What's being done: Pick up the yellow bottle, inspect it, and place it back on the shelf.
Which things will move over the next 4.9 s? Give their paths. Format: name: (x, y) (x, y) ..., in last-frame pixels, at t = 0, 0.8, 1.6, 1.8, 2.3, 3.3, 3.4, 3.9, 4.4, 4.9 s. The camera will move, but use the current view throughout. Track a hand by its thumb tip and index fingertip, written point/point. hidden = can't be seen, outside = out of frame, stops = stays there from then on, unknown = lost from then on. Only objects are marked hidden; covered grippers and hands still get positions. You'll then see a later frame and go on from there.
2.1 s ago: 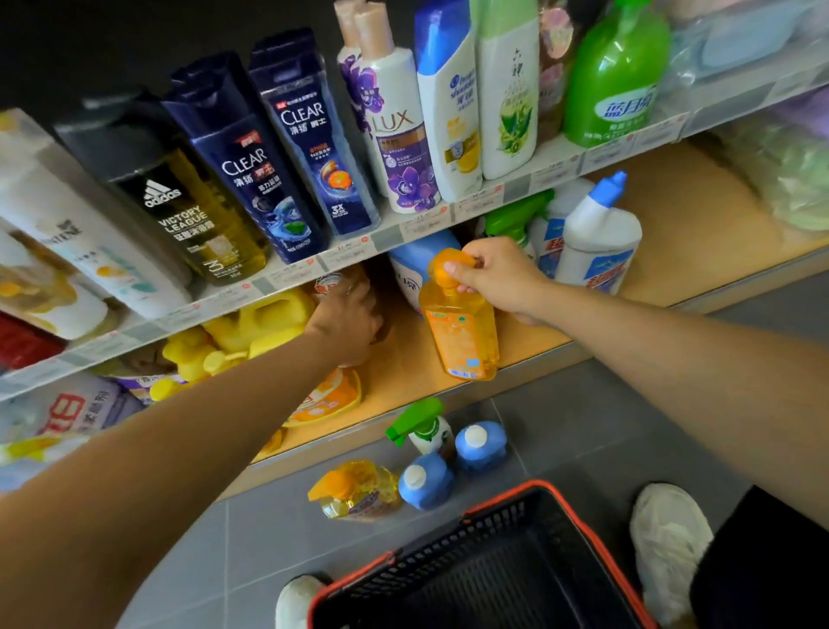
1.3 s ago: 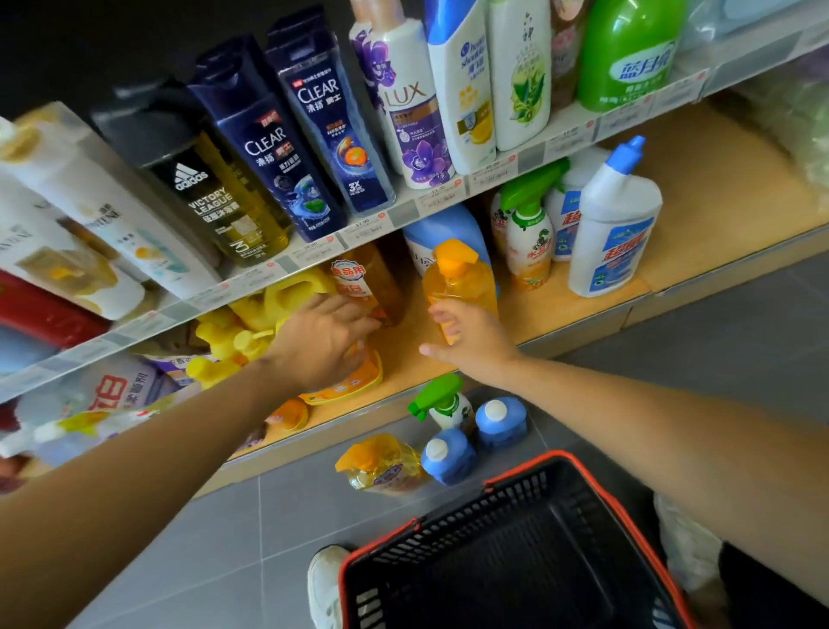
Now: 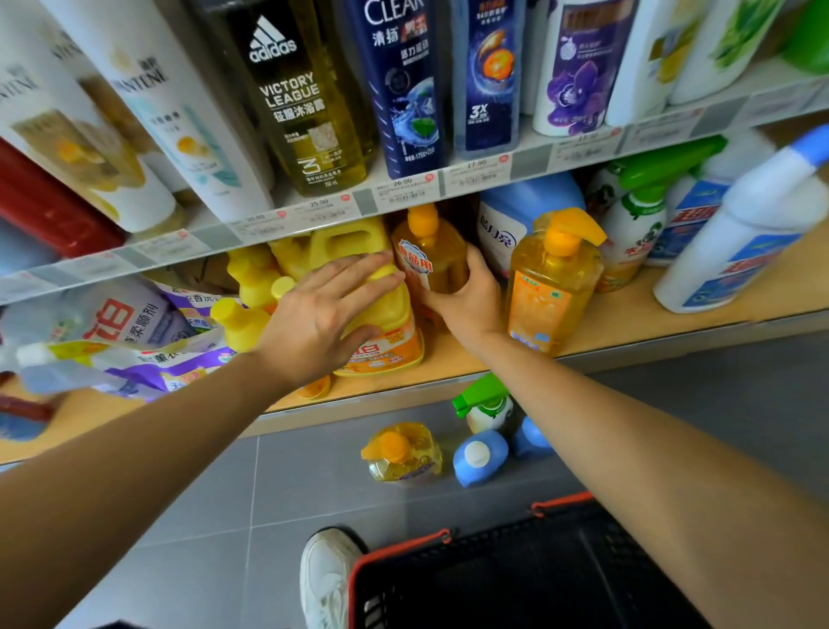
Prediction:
yellow-orange dish soap pump bottle: (430, 263) (517, 330) (629, 441) (630, 436) (627, 429) (620, 445) (623, 448) (625, 443) (616, 386) (607, 321)
left hand: (379, 328)/(393, 273) (475, 294)/(463, 210) (544, 426)/(578, 405) (553, 435)/(589, 404) (572, 390)/(559, 335) (462, 283)/(481, 231) (467, 288)/(481, 232) (483, 295)/(489, 232) (600, 485)/(574, 392) (566, 437)/(500, 364)
right hand: (409, 284)/(443, 249) (497, 347)/(500, 250) (578, 463)/(554, 322) (592, 461)/(552, 316) (583, 449)/(560, 313) (621, 376)/(571, 289) (622, 378)/(572, 286) (614, 384)/(574, 294) (639, 324)/(603, 248) (672, 258)/(649, 239)

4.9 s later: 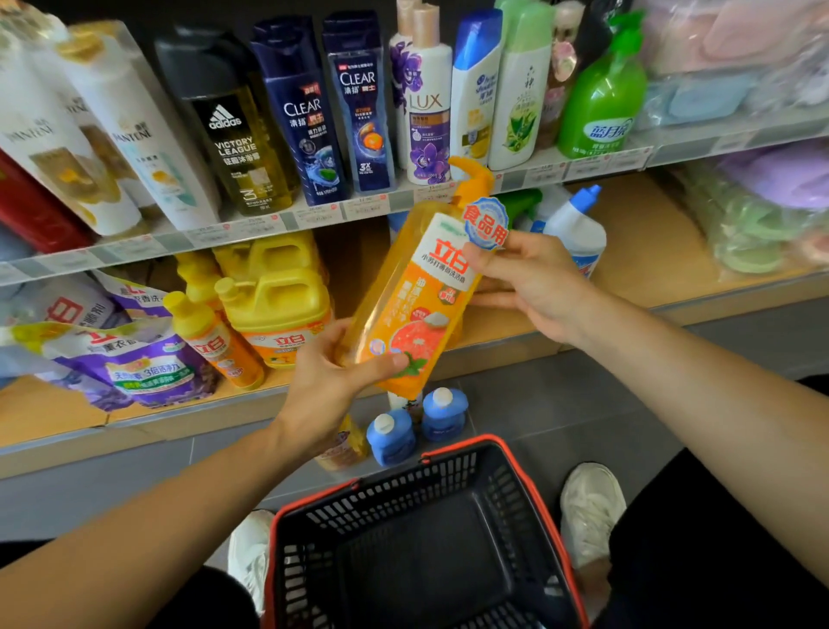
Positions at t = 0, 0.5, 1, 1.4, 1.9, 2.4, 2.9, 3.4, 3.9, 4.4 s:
yellow-orange dish soap pump bottle: (420, 288) (408, 317) (410, 340) (435, 325) (419, 335) (424, 340) (429, 325) (431, 295) (429, 297) (424, 265)
left hand: (405, 362)/(379, 330) (397, 347)/(357, 297) (429, 377)/(402, 293) (399, 352)/(399, 293) (396, 327)/(382, 295) (367, 316)/(378, 285) (383, 331)/(362, 256) (428, 383)/(415, 340) (392, 365)/(367, 307) (330, 299)/(342, 303)
right hand: (461, 256)/(459, 248) (435, 324)/(435, 267) (425, 384)/(407, 303) (432, 356)/(432, 281) (433, 369)/(429, 287) (434, 363)/(428, 291) (434, 330)/(437, 280) (436, 293)/(441, 261) (469, 269)/(468, 203) (482, 235)/(474, 223)

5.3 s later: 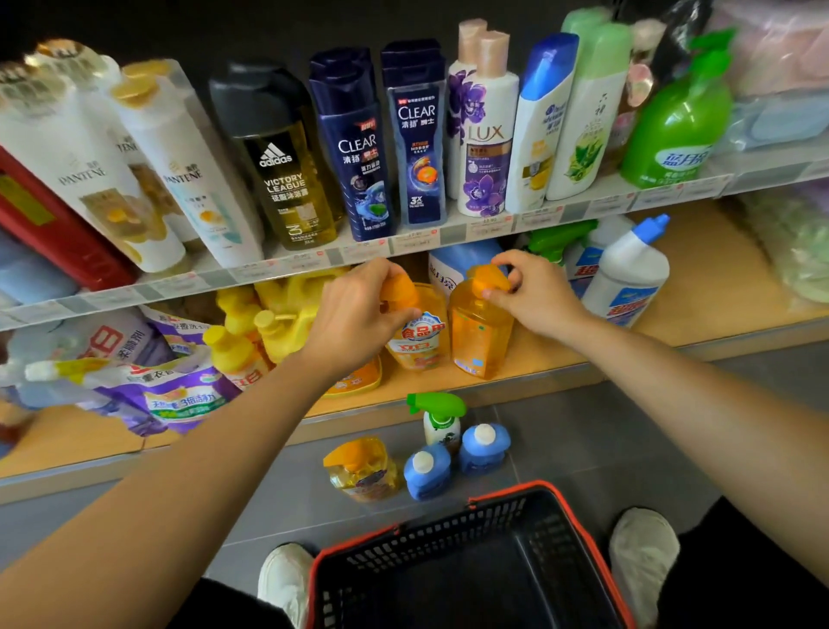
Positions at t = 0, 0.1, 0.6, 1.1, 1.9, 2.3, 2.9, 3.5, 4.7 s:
yellow-orange dish soap pump bottle: (416, 327) (422, 325) (428, 317) (360, 286) stops
yellow-orange dish soap pump bottle: (481, 326) (482, 325) (479, 327) (476, 331) (468, 341) (452, 346) (411, 340) hidden (396, 276)
yellow-orange dish soap pump bottle: (363, 469) (363, 469) (363, 469) (367, 468) (348, 411) (356, 377) (339, 372) (429, 327) (412, 342)
left hand: (419, 310)/(400, 278) (421, 315)/(404, 286) (409, 315)/(399, 263) (357, 462)/(352, 436) (352, 382)/(340, 362) (350, 347)/(340, 326) (336, 329)/(327, 309) (424, 279)/(414, 260) (409, 352)/(382, 313)
right hand: (479, 291)/(489, 260) (483, 279)/(488, 252) (473, 282)/(471, 264) (486, 305)/(457, 275) (455, 304)/(456, 287) (434, 296)/(443, 277) (406, 312)/(407, 278) (431, 362)/(439, 301) (426, 364)/(443, 286)

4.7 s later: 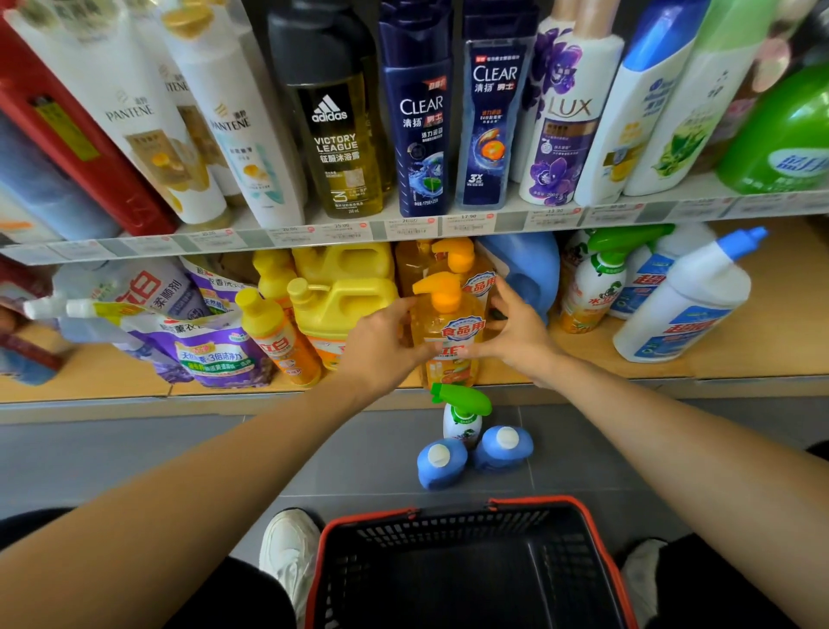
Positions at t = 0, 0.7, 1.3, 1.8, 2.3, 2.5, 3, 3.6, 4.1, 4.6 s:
yellow-orange dish soap pump bottle: (447, 332) (434, 323) (427, 314) (440, 315) (450, 315) stops
large blue detergent jug: (525, 270) (525, 270) (525, 270) (525, 270) (520, 280) (520, 279) (516, 273) (507, 266) stops
left hand: (443, 342)/(419, 297) (395, 333)/(382, 276) (402, 322)/(380, 257) (424, 313)/(417, 259) (426, 312)/(417, 258) (425, 311)/(416, 258) (426, 310)/(415, 257) (427, 311)/(416, 257) (439, 400)/(439, 386) (434, 457)/(432, 435)
right hand: (457, 357)/(487, 276) (442, 347)/(462, 302) (438, 345)/(480, 293) (440, 342)/(454, 290) (530, 295)/(555, 275) (543, 290)/(553, 275) (485, 313)/(523, 280) (498, 304)/(518, 262) (467, 423)/(461, 388) (490, 450)/(497, 425)

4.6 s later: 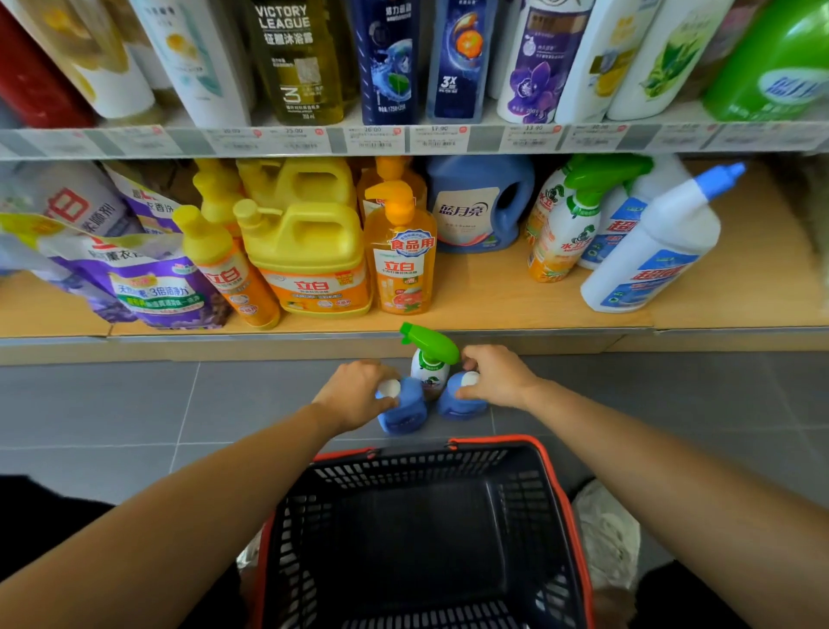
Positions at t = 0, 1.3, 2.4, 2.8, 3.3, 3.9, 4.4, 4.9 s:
small blue bottle with white cap: (402, 403) (474, 290) (486, 289) (491, 282) (497, 257) (535, 278) stops
small blue bottle with white cap: (464, 394) (532, 278) (538, 259) (538, 259) (538, 259) (538, 259) (538, 259) hidden
white and orange spray bottle with green trigger: (567, 228) (567, 228) (582, 215) (592, 232) (617, 291) (540, 316) (520, 335) (528, 329)
left hand: (397, 400)/(396, 379) (466, 272)/(460, 250) (503, 262)/(525, 220) (494, 276)/(524, 220) (498, 294)/(524, 247) (522, 397)/(502, 328) (527, 399)/(498, 356) (526, 379)/(529, 359)
right hand: (454, 393)/(462, 370) (536, 255)/(530, 238) (559, 217)/(586, 184) (581, 237)/(580, 212) (625, 293)/(624, 254) (588, 215)/(583, 192) (532, 249)/(530, 258) (536, 225)/(514, 236)

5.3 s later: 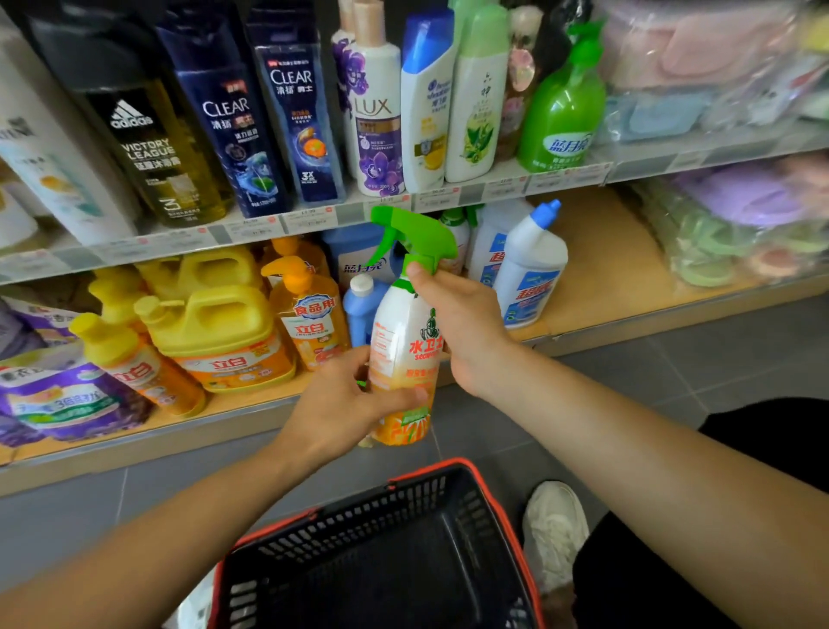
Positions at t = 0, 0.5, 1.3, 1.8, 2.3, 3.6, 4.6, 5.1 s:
white and orange spray bottle with green trigger: (407, 340) (422, 337) (398, 370) (399, 368) (394, 373) (371, 327) (377, 369) (375, 350)
left hand: (425, 394)/(407, 365) (388, 313)/(383, 295) (341, 288)/(340, 266) (349, 290)/(343, 261) (339, 298)/(338, 268) (368, 374)/(381, 322) (373, 368)/(344, 294) (322, 319)/(340, 311)
right hand: (408, 268)/(413, 300) (408, 260)/(414, 289) (381, 309)/(410, 336) (385, 313)/(405, 336) (381, 318)/(408, 333) (405, 329)/(406, 298) (386, 393)/(377, 330) (388, 386)/(392, 310)

